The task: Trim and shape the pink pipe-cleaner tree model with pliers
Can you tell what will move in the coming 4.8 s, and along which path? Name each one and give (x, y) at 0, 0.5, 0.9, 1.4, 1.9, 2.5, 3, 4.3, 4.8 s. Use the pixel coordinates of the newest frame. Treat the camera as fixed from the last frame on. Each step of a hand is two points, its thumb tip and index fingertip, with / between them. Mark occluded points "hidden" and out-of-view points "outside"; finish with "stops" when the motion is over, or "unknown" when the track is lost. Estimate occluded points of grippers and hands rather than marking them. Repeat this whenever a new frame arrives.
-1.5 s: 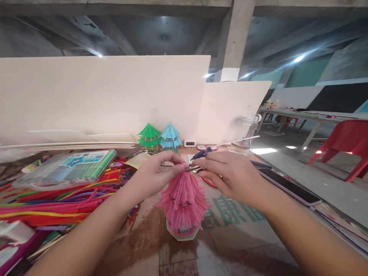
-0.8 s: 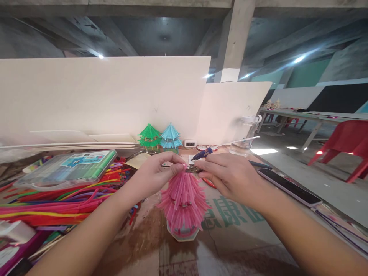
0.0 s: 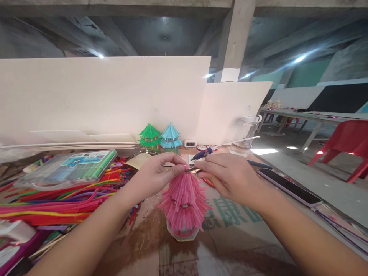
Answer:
left hand: (188, 166)/(186, 170) (187, 166)/(186, 170) (188, 166)/(185, 171) (187, 165)/(185, 170) (188, 166)/(186, 170) (185, 165)/(191, 163) (187, 165)/(184, 171) stops

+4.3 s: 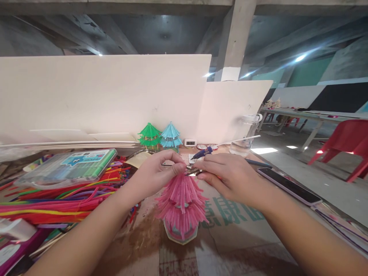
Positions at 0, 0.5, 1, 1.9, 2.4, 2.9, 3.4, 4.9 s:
pink pipe-cleaner tree model: (182, 205) (182, 206) (182, 206) (182, 205) (182, 204) (181, 202) (182, 195) (179, 194)
cutters with yellow and red handles: (197, 172) (198, 173) (203, 174) (197, 175) (205, 175) (198, 175) (203, 175) (205, 174)
left hand: (186, 164)/(182, 170) (187, 164)/(182, 170) (186, 163)/(182, 169) (186, 164)/(182, 171) (185, 163)/(182, 169) (183, 160)/(180, 167) (180, 158)/(182, 163) (181, 156)/(180, 161)

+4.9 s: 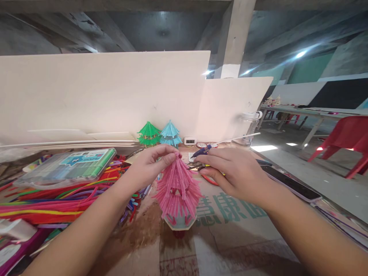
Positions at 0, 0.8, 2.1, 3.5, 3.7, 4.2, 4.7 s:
cutters with yellow and red handles: (204, 172) (194, 174) (196, 168) (195, 168) (195, 168) (202, 170) (202, 171)
left hand: (180, 155)/(179, 159) (177, 151)/(174, 158) (181, 160)/(181, 163) (184, 161)/(183, 166) (185, 162)/(184, 166) (181, 158)/(182, 162) (179, 158)/(180, 161)
right hand: (201, 168)/(190, 161) (201, 174)/(193, 172) (199, 168)/(193, 165) (198, 169)/(189, 164) (198, 169)/(189, 164) (203, 165)/(196, 160) (202, 166)/(192, 162)

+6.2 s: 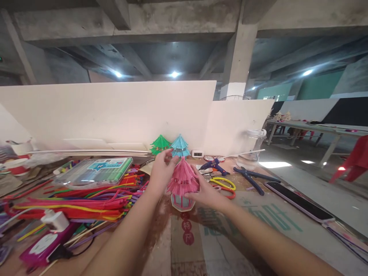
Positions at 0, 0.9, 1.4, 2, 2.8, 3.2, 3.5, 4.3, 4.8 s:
pink pipe-cleaner tree model: (183, 183) (188, 187) (187, 187) (193, 186) (197, 185) (197, 188) (204, 195) (186, 199) (193, 193)
left hand: (177, 158)/(174, 152) (186, 177)/(180, 187) (182, 174)/(177, 187) (195, 182)/(188, 191) (198, 183)/(194, 185) (195, 185)/(192, 194) (189, 176)/(186, 182) (182, 169)/(178, 168) (185, 173)/(183, 173)
right hand: (183, 197)/(188, 165) (201, 186)/(201, 171) (197, 191)/(196, 175) (203, 190)/(200, 175) (206, 186)/(204, 174) (207, 187)/(203, 174) (215, 178)/(208, 166) (207, 180)/(206, 192) (195, 196)/(195, 201)

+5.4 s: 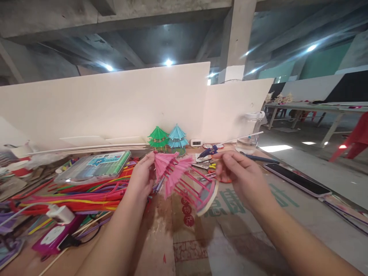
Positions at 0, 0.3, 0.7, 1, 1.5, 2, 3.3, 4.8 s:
pink pipe-cleaner tree model: (183, 179) (184, 179) (187, 178) (193, 170) (188, 179) (192, 178) stops
right hand: (219, 156)/(211, 161) (213, 202)/(199, 160) (218, 166)/(211, 181) (222, 154)/(217, 168) (205, 165)/(200, 162) (203, 167)/(198, 171) (209, 165)/(207, 161) (205, 177)/(198, 175)

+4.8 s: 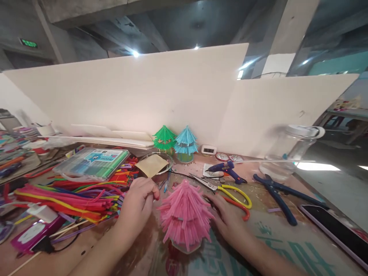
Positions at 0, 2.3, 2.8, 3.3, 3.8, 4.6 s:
pink pipe-cleaner tree model: (185, 216) (186, 221) (178, 235) (182, 233) (175, 242) (176, 243)
cutters with yellow and red handles: (228, 195) (228, 195) (215, 198) (216, 197) stops
left hand: (150, 193)/(154, 205) (194, 186)/(199, 182) (183, 204)/(185, 194) (189, 219)/(191, 192) (180, 218)/(190, 203) (180, 217)/(186, 202)
right hand: (207, 207)/(200, 197) (232, 200)/(222, 178) (215, 226)/(206, 204) (216, 217)/(210, 200) (219, 211)/(211, 196) (220, 210)/(214, 194)

